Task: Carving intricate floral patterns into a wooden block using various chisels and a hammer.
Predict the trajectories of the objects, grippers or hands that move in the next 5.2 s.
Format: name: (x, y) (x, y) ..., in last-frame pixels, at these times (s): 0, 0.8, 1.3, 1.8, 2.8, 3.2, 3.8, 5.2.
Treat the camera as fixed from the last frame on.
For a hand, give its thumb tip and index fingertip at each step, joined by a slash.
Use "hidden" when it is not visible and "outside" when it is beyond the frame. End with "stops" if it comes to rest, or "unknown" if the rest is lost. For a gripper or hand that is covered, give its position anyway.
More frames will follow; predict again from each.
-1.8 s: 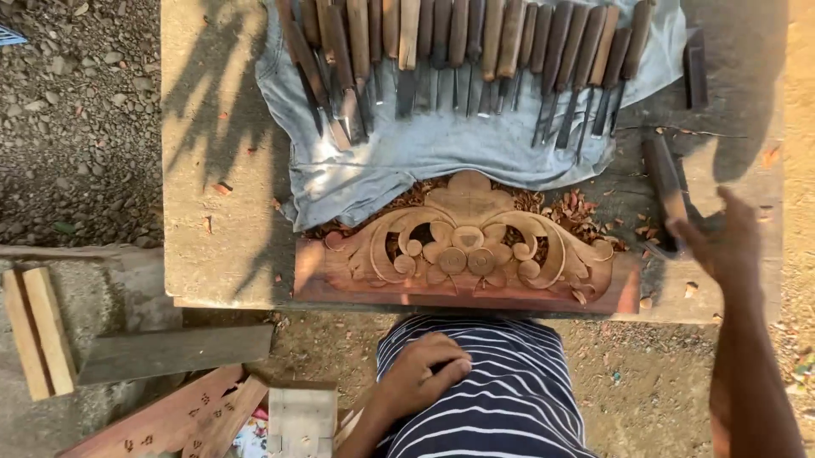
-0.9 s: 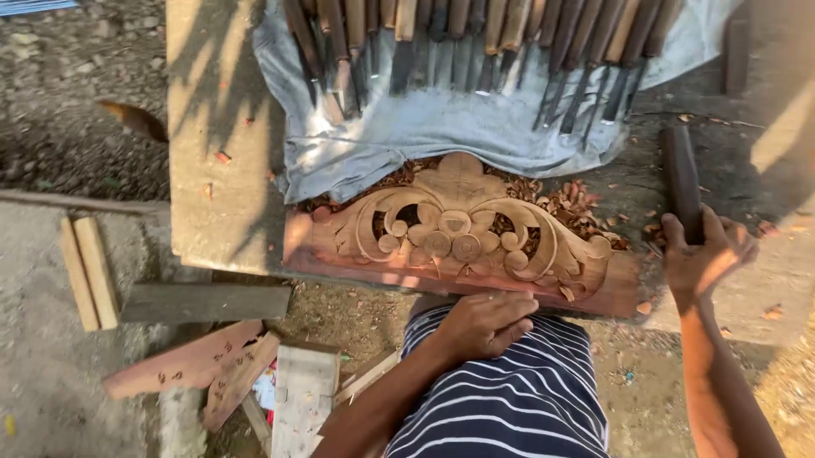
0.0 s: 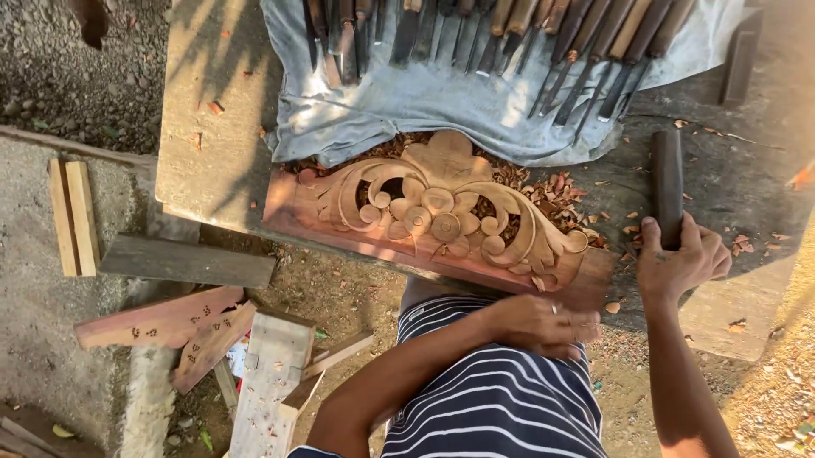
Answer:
claw hammer with wooden handle: (667, 197) (699, 202) (642, 262) (637, 251) (630, 256) (651, 242) (698, 239) (511, 235)
left hand: (572, 352)/(594, 322) (373, 236)/(379, 223) (247, 122)/(248, 118) (285, 112)/(284, 109) (423, 166)/(400, 111) (399, 139)/(370, 105) (515, 274)/(510, 244) (278, 180)/(275, 160)
right hand: (649, 234)/(677, 226) (666, 237)/(683, 238) (642, 271)/(648, 275) (629, 269)/(636, 279) (649, 248)/(650, 252) (646, 249)/(652, 252) (679, 250)/(679, 255) (514, 242)/(515, 241)

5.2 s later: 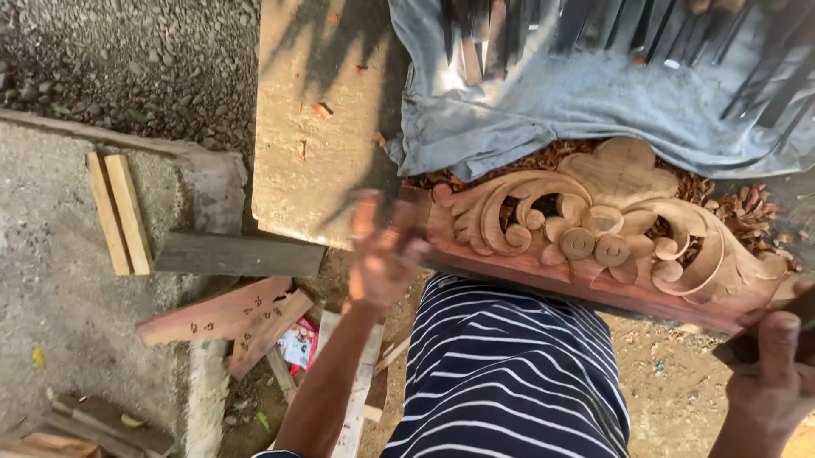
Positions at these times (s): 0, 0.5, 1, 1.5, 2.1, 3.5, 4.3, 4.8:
claw hammer with wooden handle: (783, 324) (786, 298) outside outside (766, 303) (291, 147) (296, 147) (311, 165)
left hand: (442, 237)/(421, 200) (471, 271)/(467, 229) (469, 264)/(467, 222) (462, 264)/(458, 228) (513, 273)/(504, 232) (304, 174)/(278, 177) (312, 175)/(282, 172) (468, 228)/(435, 188)
right hand: (779, 329)/(763, 319) (751, 314)/(750, 310) (788, 336)/(780, 332) outside (751, 322)/(766, 307) (702, 232)/(728, 242) (701, 231)/(729, 241) outside

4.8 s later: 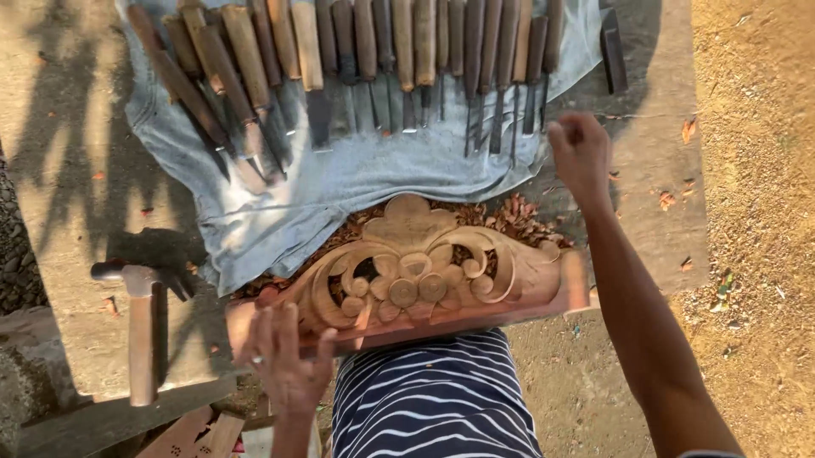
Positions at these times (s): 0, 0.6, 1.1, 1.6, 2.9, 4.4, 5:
slim chisel with dark handle: (208, 123) (208, 123) (208, 123) (208, 123) (103, 118) (141, 113) (141, 113)
long chisel with brown handle and black blade: (550, 61) (557, 49) (566, 35) (525, 51) stops
left hand: (323, 328)/(279, 307) (351, 315)/(315, 296) (361, 319)/(325, 299) (359, 329)/(324, 307) (122, 116)/(77, 75) (345, 100)/(335, 95) (333, 128)/(304, 93)
right hand: (553, 127)/(562, 128) (559, 96)/(558, 89) (567, 78)/(567, 72) (464, 77)/(469, 57) (395, 263)/(395, 235) (403, 261)/(403, 231) (410, 249)/(408, 219)

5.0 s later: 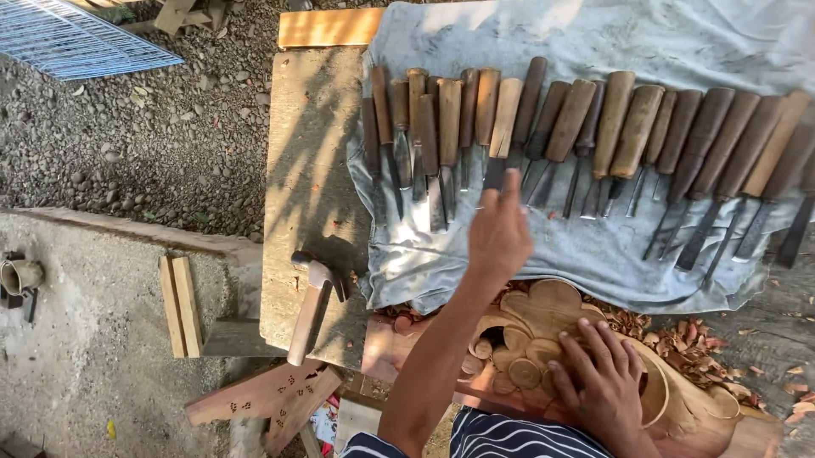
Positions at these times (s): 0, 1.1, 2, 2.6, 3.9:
wide gouge with dark brown handle: (430, 163) (427, 163) (355, 407) (373, 380) outside
left hand: (523, 214)/(510, 173) (432, 190)/(421, 183) (390, 444)/(380, 440) (379, 422)/(374, 417) outside
right hand: (553, 368)/(564, 336) (557, 369)/(570, 339) (638, 442)/(656, 417) (574, 427)/(621, 394) outside

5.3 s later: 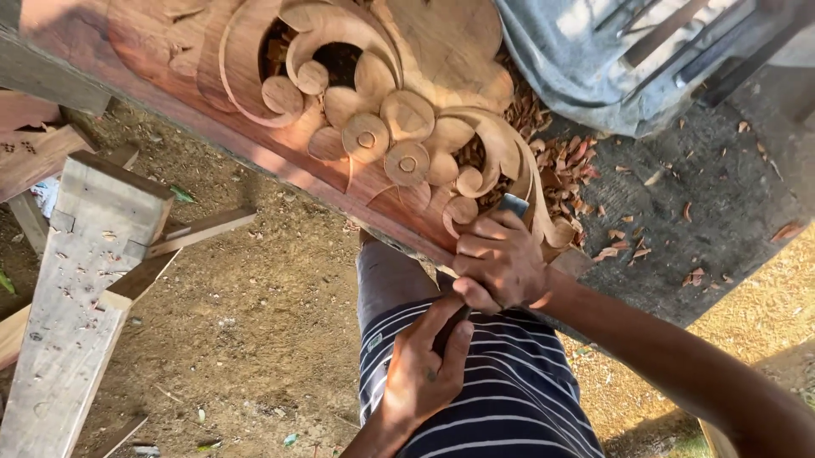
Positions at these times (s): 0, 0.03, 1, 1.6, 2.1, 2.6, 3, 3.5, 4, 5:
wide gouge with dark brown handle: (478, 270) (480, 267) (480, 268) (478, 267) (480, 268) (482, 261) (390, 308) (305, 253) (249, 233) (237, 228)
left hand: (468, 319)/(466, 289) (468, 319)/(466, 290) (466, 318)/(465, 287) (469, 317)/(469, 286) (468, 318)/(467, 285) (476, 313)/(471, 285) (385, 350)/(381, 324) (295, 308)/(285, 272) (232, 286)/(224, 245) (217, 282)/(209, 233)
right hand: (456, 277)/(467, 267) (456, 277)/(467, 267) (456, 275)/(471, 268) (456, 274)/(470, 269) (458, 275)/(467, 265) (456, 273)/(466, 265) (476, 296)/(483, 262) (535, 171)/(555, 176) (549, 169)/(558, 169) (554, 174)/(563, 184)

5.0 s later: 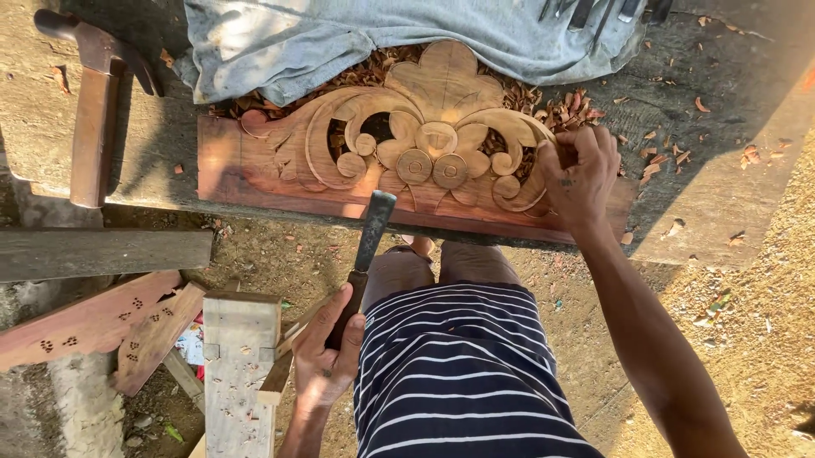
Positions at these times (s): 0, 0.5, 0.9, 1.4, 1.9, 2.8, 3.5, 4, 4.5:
wide gouge with dark brown handle: (358, 276) (279, 117) outside outside outside outside stops
left hand: (360, 317)/(344, 287) (284, 242)/(239, 179) outside outside outside outside outside outside outside
right hand: (550, 147)/(562, 150) (567, 142)/(577, 138) (562, 140)/(571, 138) (567, 132)/(577, 129) (559, 148)/(567, 149) (569, 151)/(579, 149) (568, 153)/(581, 147) (577, 145)/(589, 137) (574, 144)/(585, 138)

